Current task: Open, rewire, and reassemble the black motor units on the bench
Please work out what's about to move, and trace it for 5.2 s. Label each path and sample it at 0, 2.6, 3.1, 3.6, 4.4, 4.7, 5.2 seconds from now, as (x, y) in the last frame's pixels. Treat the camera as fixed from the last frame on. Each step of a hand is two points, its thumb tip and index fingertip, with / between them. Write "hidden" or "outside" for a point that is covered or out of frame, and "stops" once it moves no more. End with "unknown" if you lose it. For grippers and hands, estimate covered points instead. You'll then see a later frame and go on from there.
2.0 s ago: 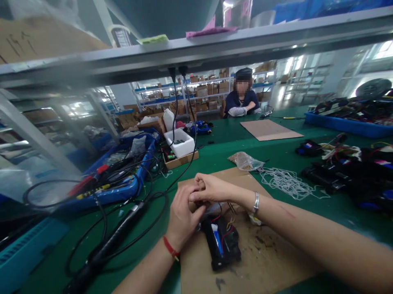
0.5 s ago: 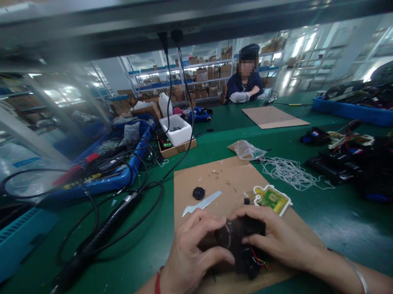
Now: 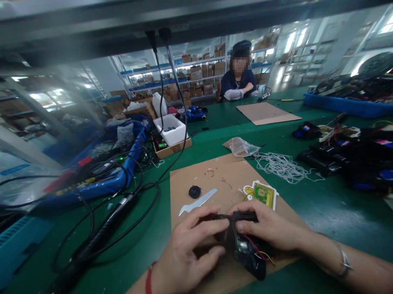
black motor unit with blue battery: (247, 243) (239, 223) (232, 221) (238, 231) (238, 238) stops
round black cap: (226, 233) hidden hidden (220, 224) (217, 225) stops
right hand: (235, 229)/(231, 230) (234, 235)/(229, 218) (226, 228)/(220, 220) (234, 231)/(224, 217) (234, 232)/(223, 222) (235, 234)/(222, 222) (236, 237)/(223, 225)

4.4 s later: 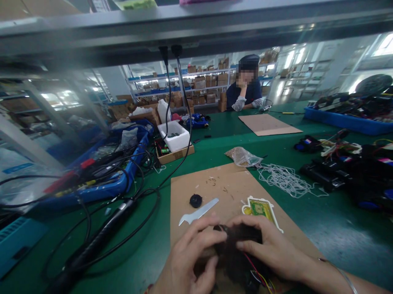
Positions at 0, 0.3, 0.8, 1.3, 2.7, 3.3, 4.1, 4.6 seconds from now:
black motor unit with blue battery: (241, 255) (242, 255) (242, 255) (243, 255) hidden (250, 225) (254, 226) (255, 228)
silver open-end wrench: (198, 213) (198, 213) (198, 213) (198, 213) (198, 213) (202, 223) (204, 230) (211, 226)
round black cap: (220, 239) (222, 243) (219, 242) (221, 242) hidden (228, 217) (234, 221) (233, 219)
left hand: (208, 253)/(224, 236) (210, 254)/(227, 239) (217, 258)/(220, 231) (216, 258)/(222, 233) unknown

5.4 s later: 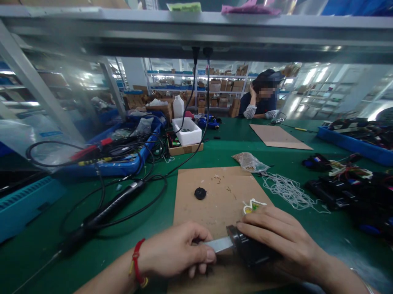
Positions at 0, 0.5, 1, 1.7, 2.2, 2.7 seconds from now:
black motor unit with blue battery: (255, 247) (253, 231) (228, 234) (245, 226) (236, 230) (244, 223)
silver open-end wrench: (212, 247) (222, 216) (187, 225) stops
round black cap: (232, 238) (230, 220) hidden hidden hidden hidden
round black cap: (200, 194) (200, 194) (200, 194) (200, 194) (206, 192) (226, 215)
left hand: (217, 253)/(215, 268) (206, 223)/(208, 229) (225, 254)/(225, 214) (229, 238)/(230, 217) (211, 200)/(216, 187) (236, 228)/(237, 208)
right hand: (258, 242)/(240, 229) (248, 224)/(233, 215) (239, 231)/(224, 216) (243, 229)/(242, 200) (248, 231)/(231, 215) (246, 228)/(233, 211)

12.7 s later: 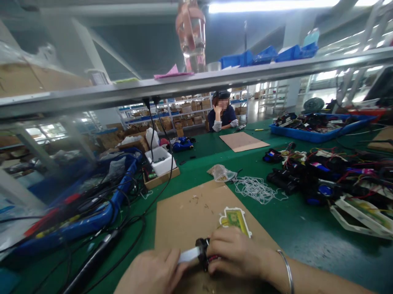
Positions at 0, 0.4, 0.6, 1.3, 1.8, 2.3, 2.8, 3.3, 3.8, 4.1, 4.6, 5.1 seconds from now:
black motor unit with blue battery: (215, 256) (223, 244) (219, 234) (198, 226) (183, 242) (199, 245) (195, 235) (194, 232) stops
silver open-end wrench: (184, 257) (168, 230) (175, 230) (162, 244) stops
round black cap: (201, 254) (202, 237) (200, 223) (198, 208) (196, 228) hidden hidden hidden hidden hidden hidden hidden
circuit board in white housing: (236, 222) (236, 222) (233, 223) (227, 225) (236, 197) (238, 234) (249, 254) stops
thin white rubber ring: hidden hidden hidden hidden hidden hidden (240, 186) (241, 176) (248, 176) (238, 248) (247, 277) (247, 259)
left hand: (181, 261)/(178, 268) (172, 233)/(167, 245) (181, 230)/(182, 218) (195, 230)/(188, 215) (180, 221)/(184, 215) (200, 247)/(196, 218) (193, 243)/(197, 218) (187, 236)/(191, 216) (204, 239)/(206, 227) (231, 224)/(236, 225) (248, 258)/(246, 268) (241, 273)/(239, 283)
right hand: (212, 275)/(211, 260) (211, 239)/(213, 242) (209, 213)/(210, 221) (234, 244)/(217, 215) (232, 204)/(225, 187) (248, 264)/(226, 219) (244, 190)/(243, 190) (244, 169)/(247, 171) (249, 171)/(252, 174) (247, 257)/(244, 252) (255, 261)/(251, 257) (272, 251)/(266, 249)

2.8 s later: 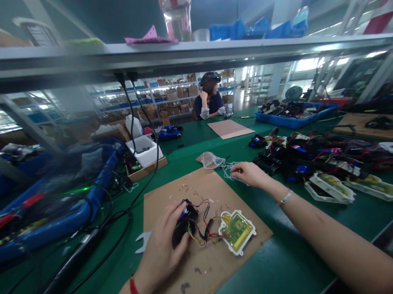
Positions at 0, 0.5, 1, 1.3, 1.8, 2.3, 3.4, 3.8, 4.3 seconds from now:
circuit board in white housing: (236, 232) (236, 232) (236, 232) (236, 232) (236, 232) (236, 232) (224, 237) outside outside
thin white rubber ring: (228, 171) (229, 162) (237, 160) (228, 231) (238, 256) (236, 237) (219, 231) (207, 236) (198, 240)
left hand: (183, 231)/(187, 206) (177, 224)/(179, 205) (194, 226)/(196, 214) (222, 209)/(226, 208) (239, 239)/(237, 248) (231, 251)/(228, 260) (202, 246)/(205, 245) (192, 255)/(192, 257) (185, 253)/(188, 242)
right hand: (232, 175)/(231, 175) (231, 155)/(234, 157) (238, 155)/(240, 158) (237, 237)/(234, 233) (244, 240)/(240, 236) (257, 227)/(252, 226) (236, 213)/(237, 217) (217, 225)/(220, 230) (208, 221)/(211, 226)

